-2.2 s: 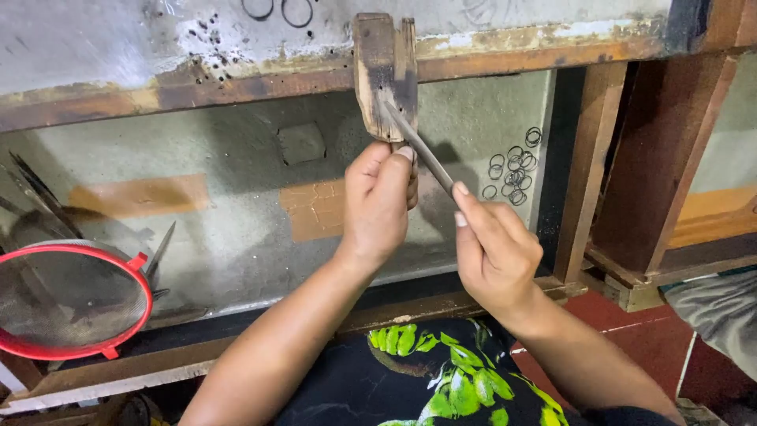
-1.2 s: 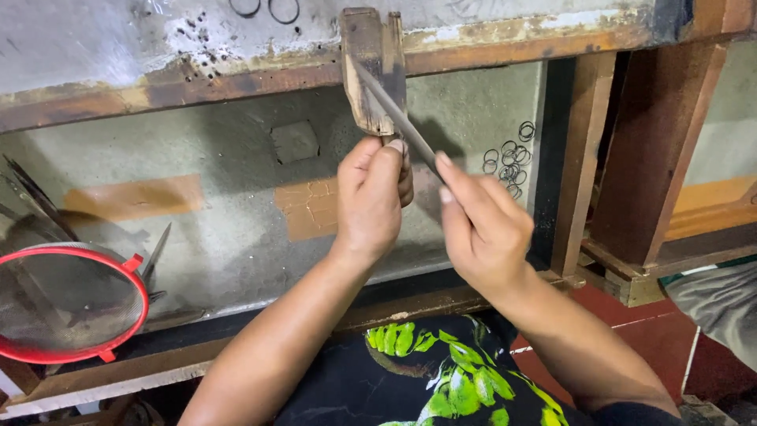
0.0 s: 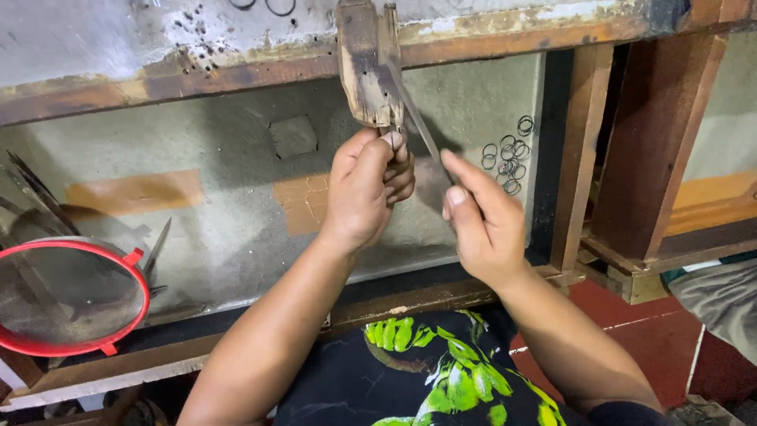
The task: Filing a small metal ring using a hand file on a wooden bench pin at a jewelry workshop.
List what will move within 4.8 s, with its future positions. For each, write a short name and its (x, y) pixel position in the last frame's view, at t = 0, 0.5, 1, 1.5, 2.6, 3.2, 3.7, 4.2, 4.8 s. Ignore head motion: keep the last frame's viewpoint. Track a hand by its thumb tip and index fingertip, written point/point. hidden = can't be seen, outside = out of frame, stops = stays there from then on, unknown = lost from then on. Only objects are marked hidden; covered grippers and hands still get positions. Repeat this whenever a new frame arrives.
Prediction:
metal hand file: (418, 120) (407, 133) (413, 137) (415, 139) (415, 140) (409, 129) (411, 134) (452, 94) (481, 145)
small dark metal ring: (394, 135) (394, 133) (396, 131) (399, 131) (399, 132) (400, 131) (399, 129) (409, 160) (436, 236)
left hand: (400, 139)/(402, 159) (399, 140)/(401, 162) (402, 138)/(406, 159) (399, 137)/(406, 159) (397, 138)/(406, 160) (397, 139)/(406, 159) (397, 139)/(406, 159) (410, 168)/(410, 190) (440, 233)/(448, 241)
right hand: (458, 190)/(445, 154) (447, 201)/(435, 173) (452, 197)/(440, 168) (454, 198)/(440, 169) (451, 204)/(440, 175) (445, 194)/(433, 164) (448, 199)/(436, 168) (459, 186)/(444, 152) (460, 234)/(455, 221)

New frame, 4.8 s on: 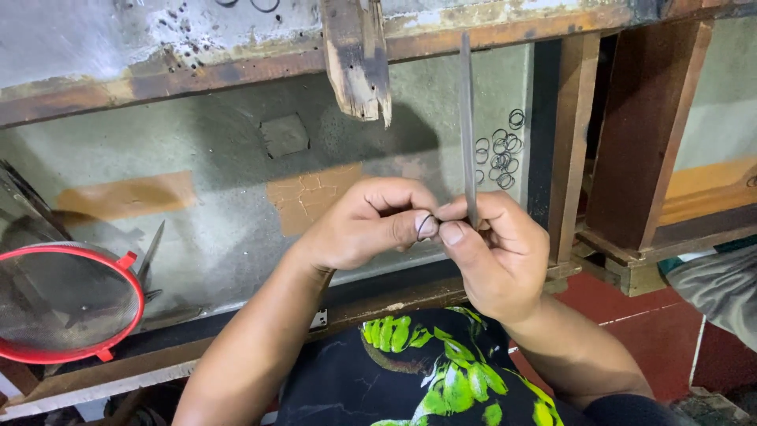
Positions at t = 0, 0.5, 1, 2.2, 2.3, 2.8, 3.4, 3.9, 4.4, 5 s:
metal hand file: (468, 133) (436, 129) (444, 92) (383, 67) (380, 64) (389, 81) (378, 105) (383, 99) (363, 105) (357, 99)
small dark metal ring: (427, 225) (424, 215) (426, 170) (388, 135) stops
left hand: (431, 222)/(439, 230) (426, 217)/(431, 217) (419, 168)/(430, 160) (375, 138)/(376, 136) (370, 137)/(375, 145) (377, 132)/(380, 137) (376, 134)/(383, 130) stops
right hand: (451, 223)/(446, 210) (445, 205)/(434, 205) (431, 171)/(421, 171) (401, 134)/(397, 140) (388, 133)/(386, 138) (432, 143)/(416, 133) (420, 131)/(406, 135) (427, 128)/(415, 136) (415, 127)/(405, 133) (413, 128)/(402, 129)

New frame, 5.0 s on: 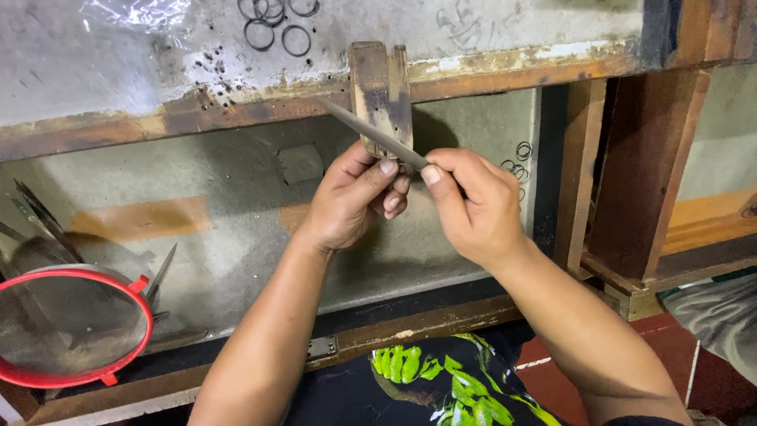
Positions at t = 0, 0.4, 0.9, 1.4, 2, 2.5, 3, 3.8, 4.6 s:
metal hand file: (378, 136) (407, 141) (428, 161) (421, 160) (426, 154) (425, 163) (431, 164) (398, 142) (429, 168)
right hand: (432, 166)/(421, 165) (449, 173)/(441, 171) (467, 192)/(458, 195) (462, 189)/(452, 191) (467, 190)/(456, 191) (465, 193)/(456, 191) (469, 191)/(459, 192) (443, 172)/(434, 169) (464, 193)/(456, 193)

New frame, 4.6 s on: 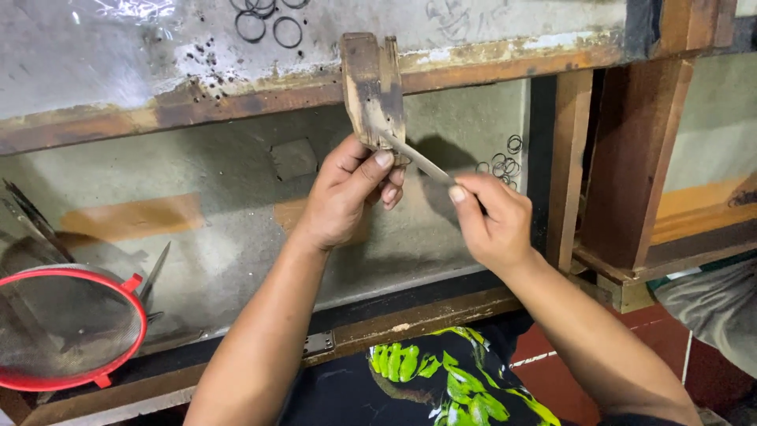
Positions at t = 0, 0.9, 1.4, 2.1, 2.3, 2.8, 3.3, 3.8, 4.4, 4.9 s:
metal hand file: (421, 161) (414, 147) (410, 152) (412, 154) (408, 150) (373, 136) (387, 141) (460, 122) (502, 180) (528, 205)
small dark metal ring: (400, 159) (401, 159) (400, 159) (398, 159) (400, 160) (399, 161) (398, 160) (403, 160) (449, 229) (469, 260)
left hand: (386, 156)/(394, 153) (388, 157)/(396, 153) (389, 159)/(398, 151) (386, 156)/(395, 151) (388, 156)/(396, 154) (389, 154)/(398, 154) (389, 155)/(395, 157) (388, 158)/(392, 161) (435, 234)/(446, 230) (465, 266)/(470, 270)
right hand: (456, 185)/(448, 185) (452, 184)/(433, 159) (447, 182)/(429, 158) (454, 184)/(435, 164) (448, 179)/(428, 158) (437, 166)/(413, 148) (447, 177)/(426, 156) (468, 174)/(458, 140) (465, 222)/(454, 214) (480, 243)/(462, 241)

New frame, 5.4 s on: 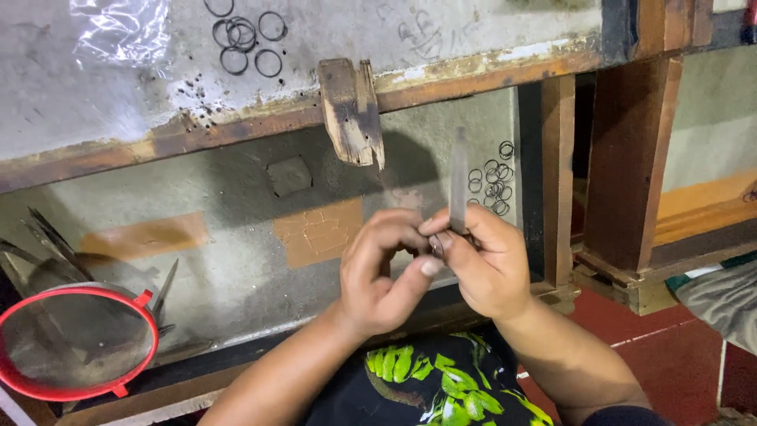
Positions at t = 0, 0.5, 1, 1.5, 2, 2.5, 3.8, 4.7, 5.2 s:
metal hand file: (459, 183) (422, 131) (401, 111) (387, 112) (392, 169) (373, 143) (355, 111) (517, 219) (511, 214)
small dark metal ring: (435, 245) (407, 195) (389, 176) (382, 172) (379, 168) (379, 167) (375, 163) (451, 265) (453, 266)
left hand: (429, 258)/(422, 241) (403, 204)/(390, 197) (379, 180)/(382, 174) (376, 177)/(378, 177) (376, 174)/(377, 187) (374, 172)/(377, 182) (376, 170)/(378, 182) (440, 268)/(464, 257) (441, 267)/(457, 274)
right hand: (442, 230)/(430, 226) (422, 198)/(409, 187) (394, 178)/(385, 180) (388, 169)/(383, 172) (417, 217)/(410, 178) (403, 203)/(390, 163) (394, 182)/(378, 141) (464, 258)/(456, 239) (468, 257)/(463, 249)

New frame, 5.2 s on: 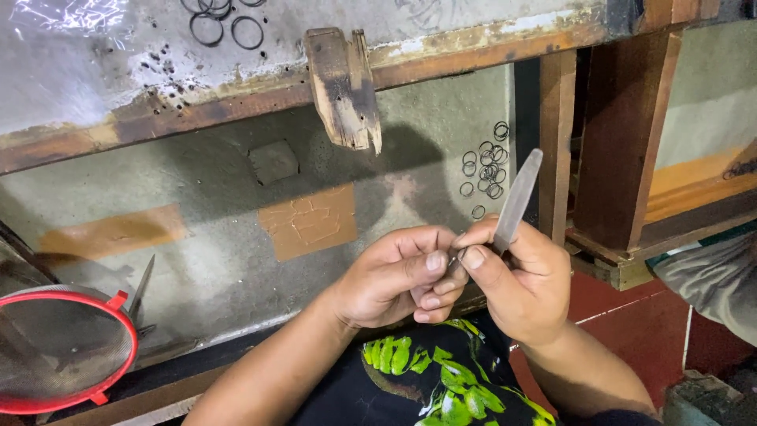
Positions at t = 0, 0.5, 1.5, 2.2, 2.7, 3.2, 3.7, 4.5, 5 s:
metal hand file: (517, 201) (524, 181) (415, 157) (409, 173) (413, 174) stops
small dark metal ring: (455, 258) (459, 251) (385, 183) (387, 162) (392, 171) (390, 164) (391, 161) (385, 159) (381, 156)
left hand: (443, 259)/(460, 266) (448, 261)/(456, 247) (375, 185)/(388, 200) (377, 163)/(389, 178) (382, 170)/(397, 183) (379, 166)/(394, 177) (378, 164)/(390, 176) (376, 162)/(387, 177) (372, 164)/(387, 173)
right hand: (471, 248)/(466, 239) (473, 242)/(476, 251) (444, 221)/(439, 201) (439, 220)/(434, 191) (445, 225)/(440, 195) (447, 225)/(441, 197) (452, 225)/(442, 202) (459, 215)/(447, 197) (457, 212)/(445, 195)

